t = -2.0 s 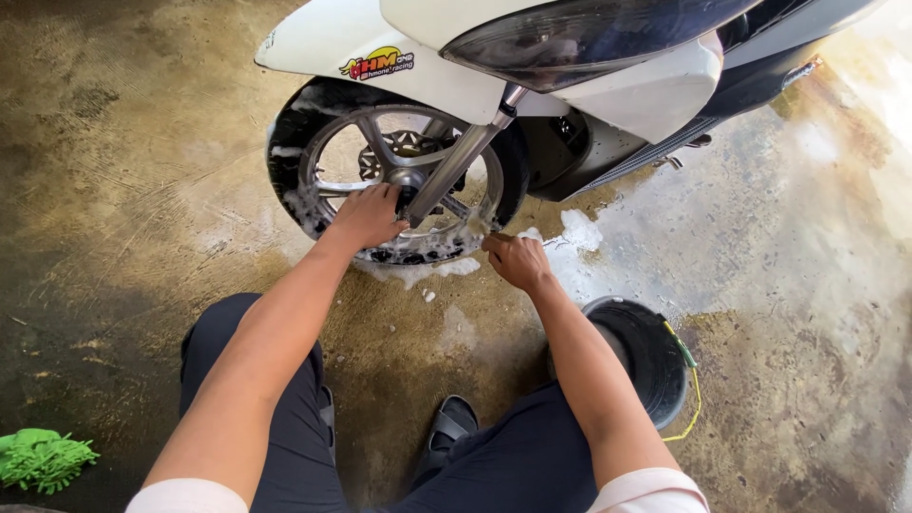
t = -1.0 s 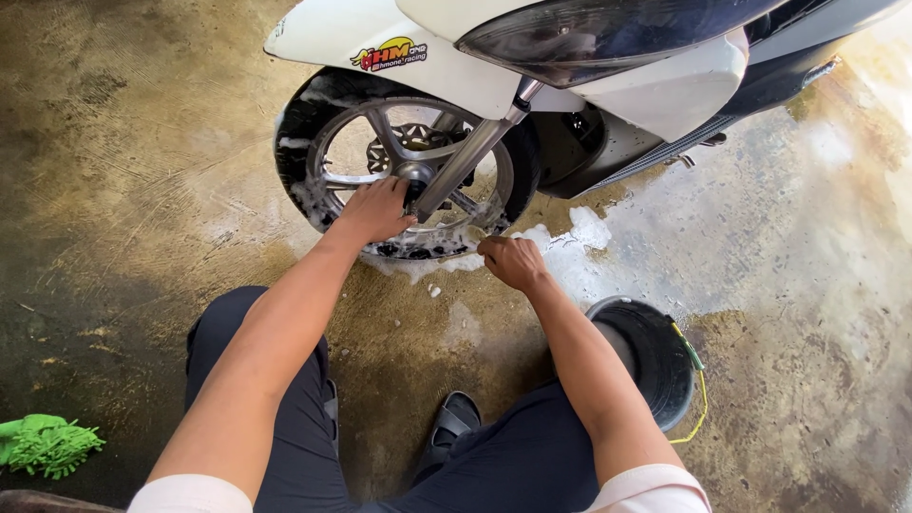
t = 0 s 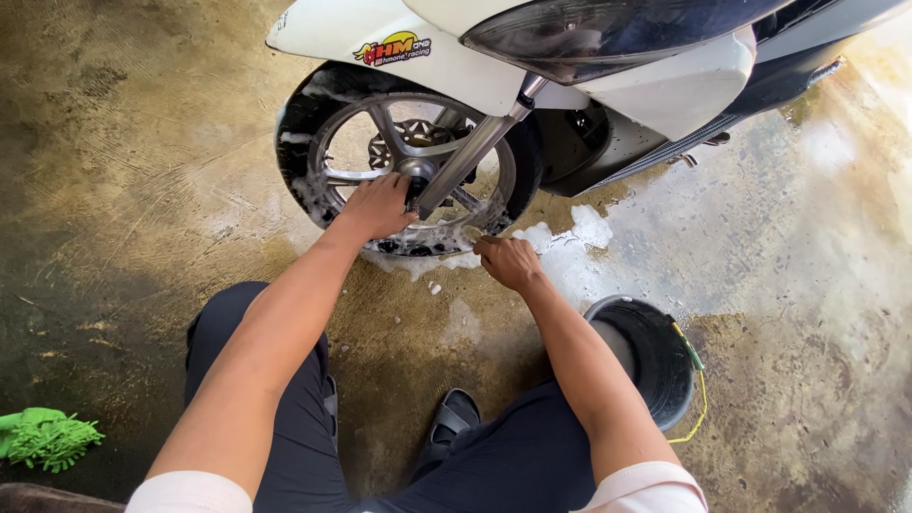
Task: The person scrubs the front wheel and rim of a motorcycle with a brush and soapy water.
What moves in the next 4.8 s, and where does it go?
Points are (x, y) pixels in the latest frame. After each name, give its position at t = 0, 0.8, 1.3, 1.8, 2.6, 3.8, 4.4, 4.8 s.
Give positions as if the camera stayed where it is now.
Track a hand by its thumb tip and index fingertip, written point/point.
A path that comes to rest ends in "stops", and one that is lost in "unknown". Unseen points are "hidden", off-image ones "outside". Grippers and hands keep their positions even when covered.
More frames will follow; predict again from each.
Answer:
small scrubbing brush: (473, 238) (477, 242) (492, 241) (511, 231) (511, 227) (503, 233) (501, 235) (504, 228)
right hand: (485, 256)/(480, 254) (490, 261)/(485, 261) (495, 259)/(491, 256) (514, 248)/(510, 243) (521, 244)/(515, 239) (510, 257)/(506, 254) (509, 253)/(505, 249) (511, 248)/(506, 243)

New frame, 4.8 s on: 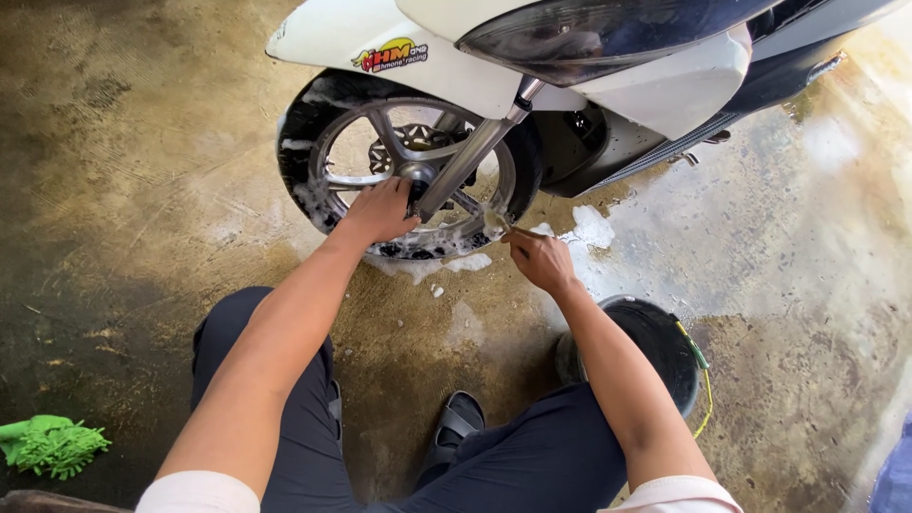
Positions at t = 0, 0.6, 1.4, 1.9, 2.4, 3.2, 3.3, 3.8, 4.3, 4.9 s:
small scrubbing brush: (503, 227) (500, 225) (493, 238) (493, 228) (489, 234) (478, 242) stops
right hand: (510, 246)/(505, 242) (506, 247)/(505, 245) (500, 256)/(498, 254) (503, 250)/(498, 249) (496, 251)/(492, 248) (491, 255)/(487, 255) stops

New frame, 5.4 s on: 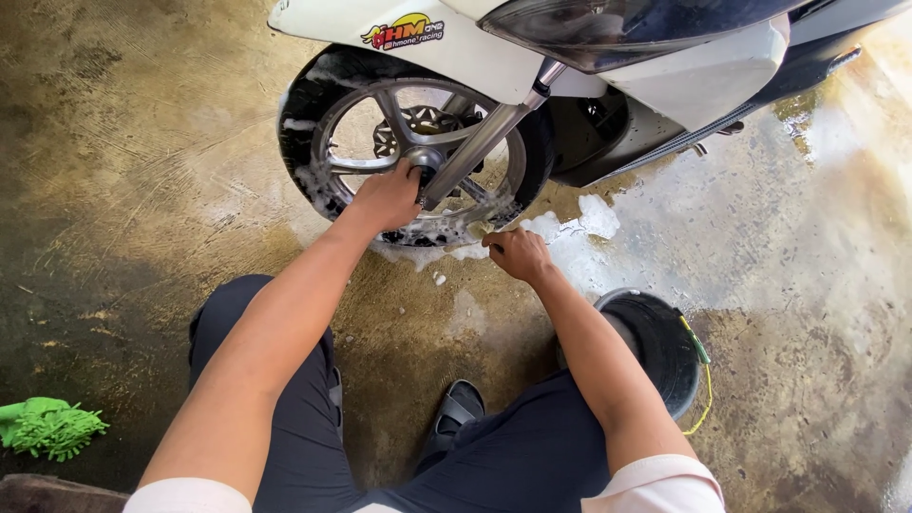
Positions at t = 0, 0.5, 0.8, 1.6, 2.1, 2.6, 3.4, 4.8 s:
small scrubbing brush: (482, 234) (479, 223) (478, 229) (485, 225) (489, 226) (496, 228) (506, 228) (519, 205)
right hand: (493, 249)/(488, 247) (487, 243)/(483, 240) (486, 244)/(480, 243) (492, 240)/(490, 240) (496, 244)/(491, 242) (503, 245)/(501, 242) (512, 249)/(511, 246) (525, 234)/(518, 225)

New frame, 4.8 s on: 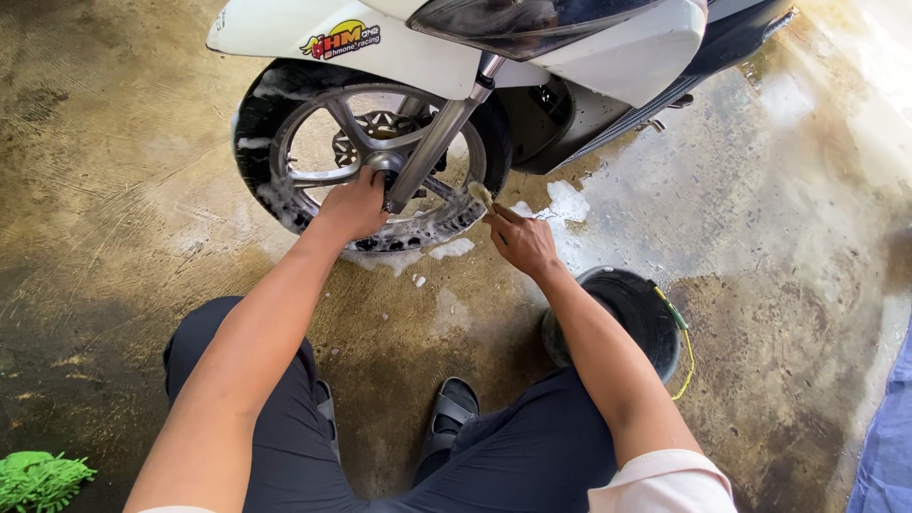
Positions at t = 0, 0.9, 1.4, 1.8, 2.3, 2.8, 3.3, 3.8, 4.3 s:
small scrubbing brush: (486, 200) (488, 201) (482, 207) (481, 205) (478, 216) (478, 211) (477, 217) (471, 224) (464, 228)
right hand: (495, 227)/(487, 219) (497, 228)/(489, 221) (493, 229)/(487, 226) (491, 231)/(485, 225) (484, 239)/(481, 237) (485, 230)/(484, 228) (481, 239)/(478, 237) (480, 239)/(477, 237) (477, 243)/(469, 241)

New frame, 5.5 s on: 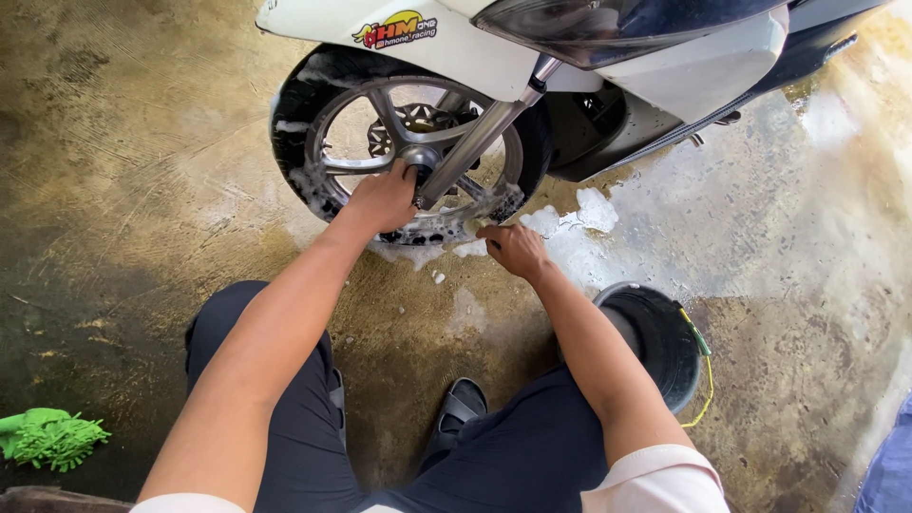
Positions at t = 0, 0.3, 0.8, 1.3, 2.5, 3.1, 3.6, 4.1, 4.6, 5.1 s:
small scrubbing brush: (477, 228) (472, 225) (494, 205) (494, 199) (486, 201) (498, 194) (499, 193) (505, 188) (497, 199) (495, 203)
left hand: (410, 207)/(408, 172) (409, 205)/(408, 171) (414, 204)/(406, 167) (410, 208)/(406, 167) (407, 206)/(407, 165) (399, 188)/(387, 151) (411, 131)/(382, 92) (440, 93)/(414, 67) (434, 97)/(427, 90) (377, 89)/(360, 97)
right hand: (490, 241)/(480, 238) (483, 240)/(474, 236) (507, 225)/(503, 218) (505, 223)/(500, 214) (500, 215)/(491, 211) (504, 211)/(499, 207) (506, 204)/(500, 198) (512, 200)/(506, 196) (502, 208)/(499, 201) (504, 210)/(500, 204)

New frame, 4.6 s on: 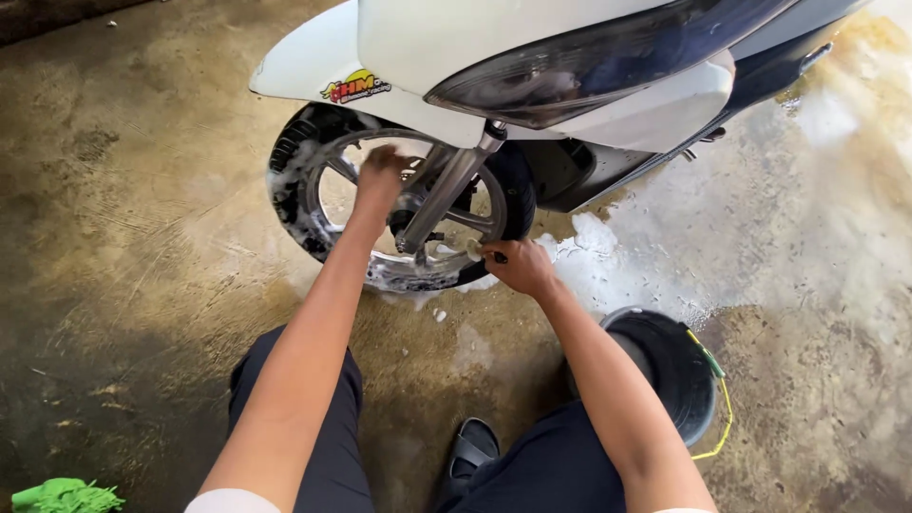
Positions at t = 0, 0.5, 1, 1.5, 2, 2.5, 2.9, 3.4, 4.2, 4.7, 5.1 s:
small scrubbing brush: (480, 251) (478, 255) (476, 262) (496, 264) (642, 314) (616, 365) (613, 374) (674, 359) (679, 370) (665, 334) (552, 298)
motorcycle front wheel: (406, 205) (408, 209) (403, 206) (408, 217) (429, 214) stops
left hand: (405, 160)/(401, 150) (350, 155)/(338, 161) (373, 146)/(358, 155) (400, 178)/(382, 148) (565, 307)/(587, 295) (570, 338)/(584, 330) (572, 346)/(586, 334) (606, 352)/(623, 337) (603, 359)/(622, 342) (560, 324)/(582, 310) (489, 303)/(501, 283)
right hand: (486, 260)/(482, 253) (487, 262)/(483, 255) (483, 267)/(478, 262) (508, 276)/(500, 266) (649, 323)/(642, 311) (619, 371)/(614, 366) (610, 378)/(607, 372) (680, 362)/(679, 353) (686, 375)/(684, 364) (668, 340)/(667, 325) (557, 303)/(556, 293)

